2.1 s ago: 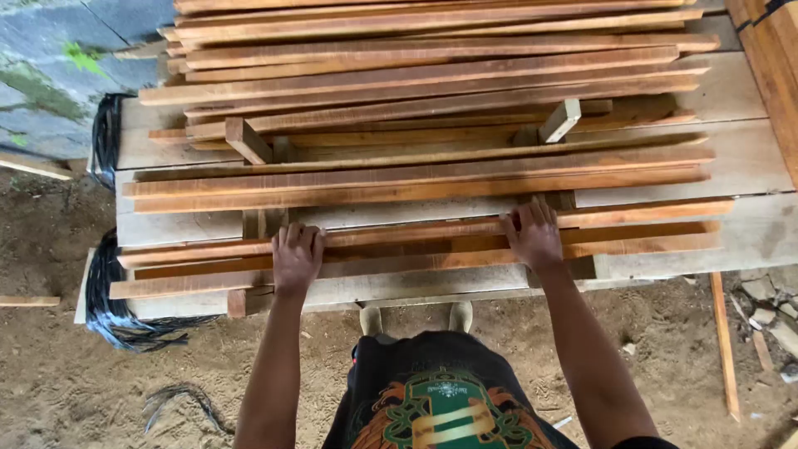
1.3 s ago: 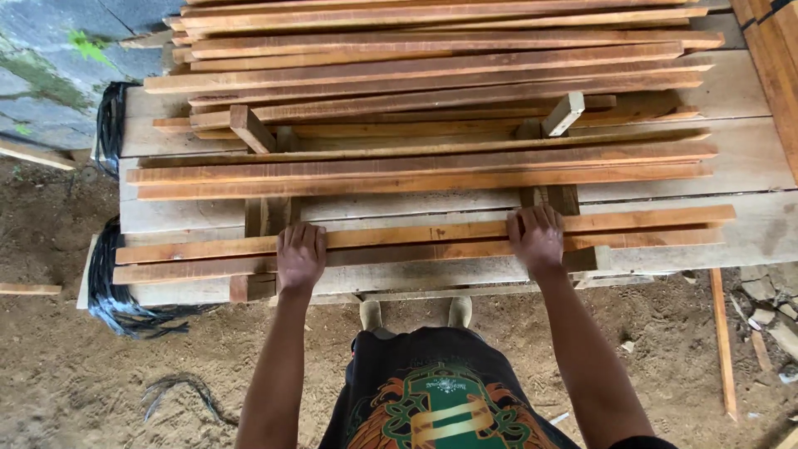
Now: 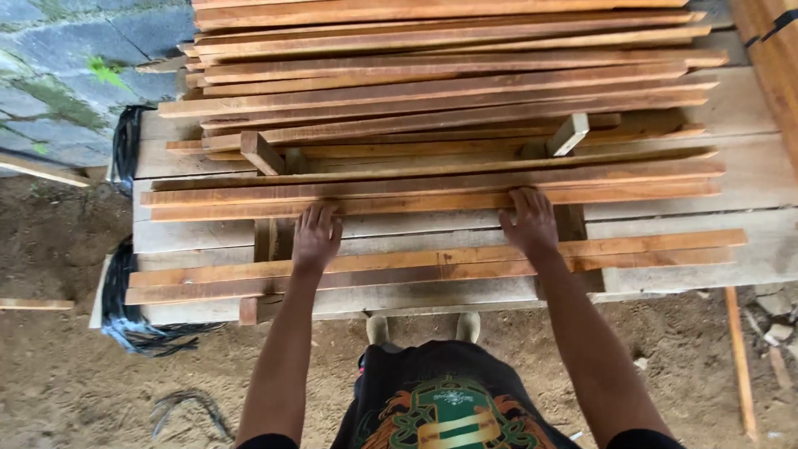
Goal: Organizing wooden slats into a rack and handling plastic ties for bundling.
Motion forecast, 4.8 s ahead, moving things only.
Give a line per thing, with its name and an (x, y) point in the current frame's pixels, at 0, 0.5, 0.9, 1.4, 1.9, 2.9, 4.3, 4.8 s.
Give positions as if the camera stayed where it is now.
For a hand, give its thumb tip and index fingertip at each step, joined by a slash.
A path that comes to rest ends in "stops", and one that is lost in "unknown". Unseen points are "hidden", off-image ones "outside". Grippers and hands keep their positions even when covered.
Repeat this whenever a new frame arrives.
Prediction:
brown wooden slat: (434, 203) (436, 231) (431, 232) (430, 239) (430, 241) (430, 241) hidden hidden
reddish wooden slat: (431, 188) (431, 188) (431, 188) (431, 188) (431, 188) (426, 222) (439, 240) (434, 241)
orange-brown wooden slat: hidden hidden hidden hidden hidden (424, 188) (424, 188) (431, 215)
left hand: (338, 223)/(336, 207) (356, 231)/(338, 225) (355, 228)/(334, 235) (360, 249)/(343, 256) (346, 221)/(341, 220) (339, 224)/(328, 238) (371, 252)/(352, 247) (354, 225)/(346, 217)
right hand: (502, 213)/(511, 191) (487, 227)/(503, 212) (485, 233)/(509, 223) (491, 241)/(498, 239) (495, 215)/(505, 208) (500, 216)/(513, 204) (483, 247)/(502, 233) (488, 213)/(498, 198)

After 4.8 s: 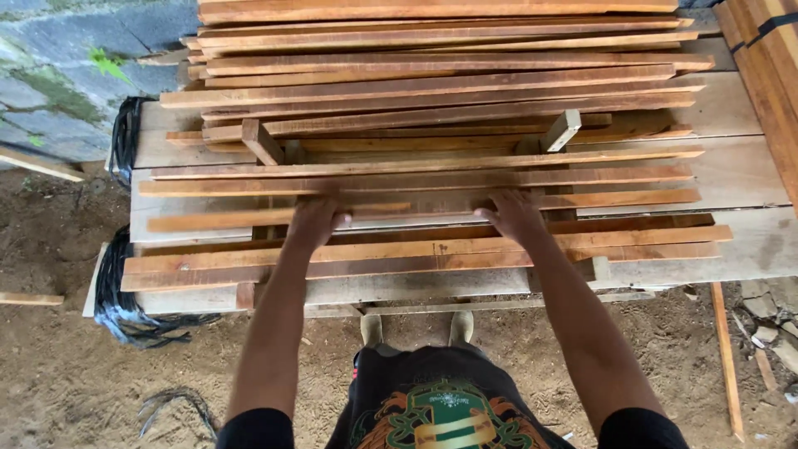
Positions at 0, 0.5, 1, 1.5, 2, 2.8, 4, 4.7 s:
light orange wooden slat: (418, 181) (418, 181) (415, 182) (416, 210) (416, 221) (418, 233) stops
pale thin wooden slat: (426, 163) (426, 163) (426, 163) (426, 163) (426, 163) (426, 163) (418, 171) (424, 204)
left hand: (348, 220)/(339, 213) (348, 233)/(342, 225) (332, 208)/(322, 183) (343, 209)/(328, 205) (346, 233)/(331, 219) (342, 238)/(334, 230) (348, 206)/(334, 188) (350, 203)/(341, 213)
right hand: (480, 208)/(489, 194) (481, 222)/(492, 209) (489, 198)/(501, 172) (485, 202)/(500, 194) (490, 226)/(502, 207) (496, 230)/(502, 224) (473, 197)/(479, 153) (479, 198)/(489, 203)

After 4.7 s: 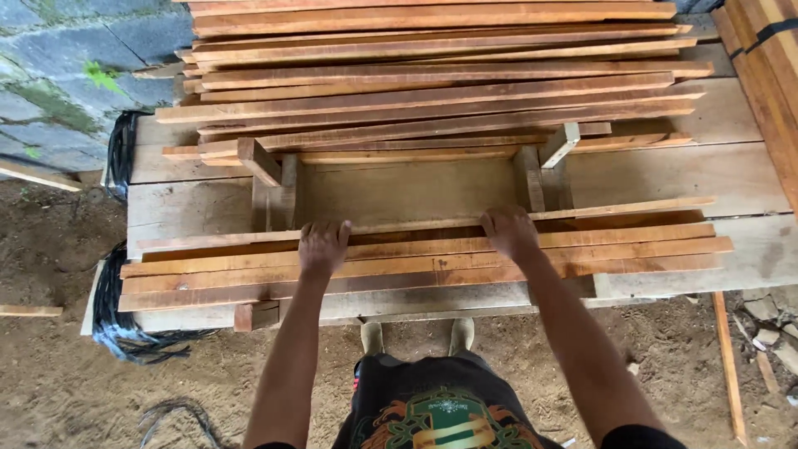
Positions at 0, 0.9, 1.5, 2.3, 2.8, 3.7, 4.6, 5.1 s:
pale thin wooden slat: (424, 224) (433, 231) (430, 236) (422, 237) (425, 238) (432, 237) (430, 239) (417, 257)
left hand: (349, 222)/(341, 232) (351, 239)/(330, 227) (347, 243)/(341, 234) (403, 244)/(395, 238) (322, 236)/(319, 245) (423, 279)/(422, 273) (394, 254)/(404, 265) (394, 270)/(399, 251)
right hand: (479, 216)/(489, 220) (489, 235)/(501, 218) (490, 238)/(495, 224) (429, 245)/(436, 233) (467, 229)/(480, 231) (433, 261)/(446, 242) (432, 270)/(437, 241) (439, 276)/(439, 243)

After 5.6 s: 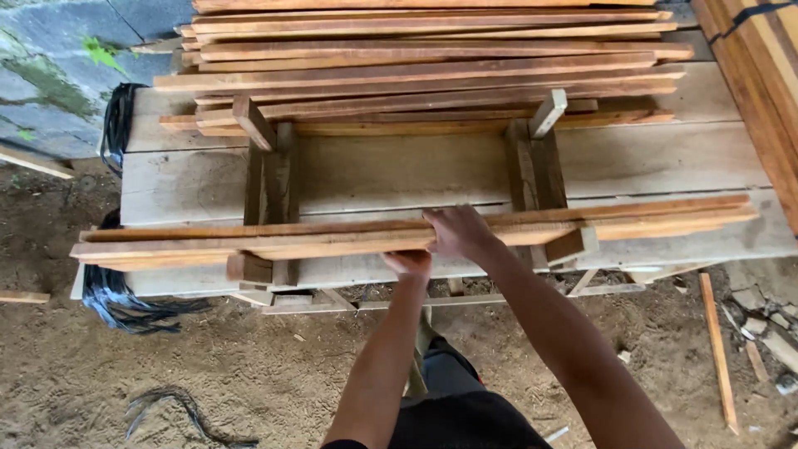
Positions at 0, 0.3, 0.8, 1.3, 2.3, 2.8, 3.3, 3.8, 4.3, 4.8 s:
wooden slat with dark middle: (411, 248) (411, 234) (411, 212) (411, 190) (417, 175) (412, 174) stops
orange wooden slat with black mark: (416, 244) (416, 230) (415, 205) (415, 182) (423, 168) (413, 170) stops
orange-brown wooden slat: (414, 224) (418, 227) (405, 161) (408, 163) (419, 144) (412, 146) stops
light orange wooden slat: (411, 241) (417, 242) (404, 176) (409, 178) (418, 163) (408, 162) stops
pale thin wooden slat: (414, 236) (418, 233) (406, 162) (410, 164) (426, 153) (416, 186) (417, 212) (415, 216) (419, 263) (419, 268)
left hand: (375, 237)/(393, 224) (371, 210)/(391, 197) (370, 164)/(390, 154) (378, 173)/(395, 165) (349, 170)/(348, 150) (349, 202)/(349, 195) (355, 232)/(357, 218) (352, 250)/(342, 209) (342, 292)/(341, 254) (402, 268)/(400, 259)
right hand: (433, 248)/(428, 215) (432, 248)/(427, 216) (420, 178)/(415, 151) (417, 179)/(413, 149) (498, 163)/(506, 144) (504, 180)/(509, 182) (491, 226)/(497, 212) (465, 236)/(474, 198) (476, 269)/(483, 245) (404, 268)/(407, 260)

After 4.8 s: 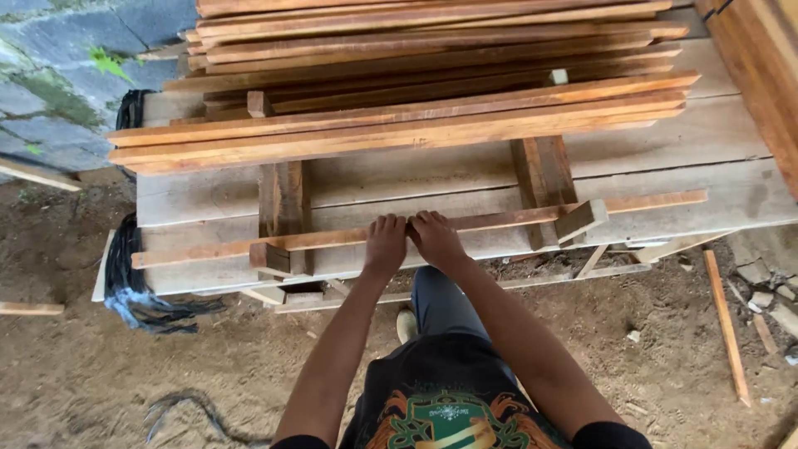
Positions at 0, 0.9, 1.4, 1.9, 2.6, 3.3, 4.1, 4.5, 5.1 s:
orange-brown wooden slat: (405, 114) (405, 114) (405, 114) (417, 114) (419, 174) (421, 215) (426, 226) stops
left hand: (405, 235)/(403, 225) (337, 225)/(332, 235) (346, 132)/(341, 118) (361, 131)/(346, 115) (364, 190)/(350, 177) (366, 215)/(356, 223) (387, 245)/(378, 223) (391, 238)/(393, 220) (356, 235)/(331, 234)
right hand: (407, 231)/(409, 224) (490, 208)/(503, 216) (487, 112)/(492, 102) (464, 118)/(469, 104) (467, 180)/(470, 165) (473, 199)/(483, 212) (470, 230)/(477, 222) (454, 225)/(448, 215) (508, 231)/(511, 214)

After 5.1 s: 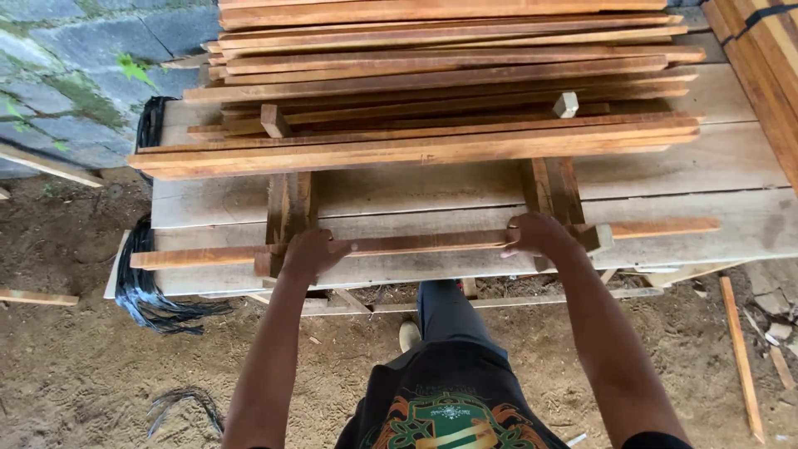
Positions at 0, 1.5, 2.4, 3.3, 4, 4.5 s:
light orange wooden slat: (414, 147) (415, 180) (418, 224) (418, 223) (411, 222) (411, 222)
left hand: (352, 249)/(329, 247) (341, 187)/(338, 184) (343, 227)/(340, 225) (329, 231)/(325, 224) (346, 147)/(348, 137) (346, 139)/(340, 128)
right hand: (505, 252)/(509, 236) (492, 172)/(493, 169) (493, 219)/(497, 215) (514, 219)/(519, 212) (483, 129)/(487, 119) (453, 128)/(465, 116)

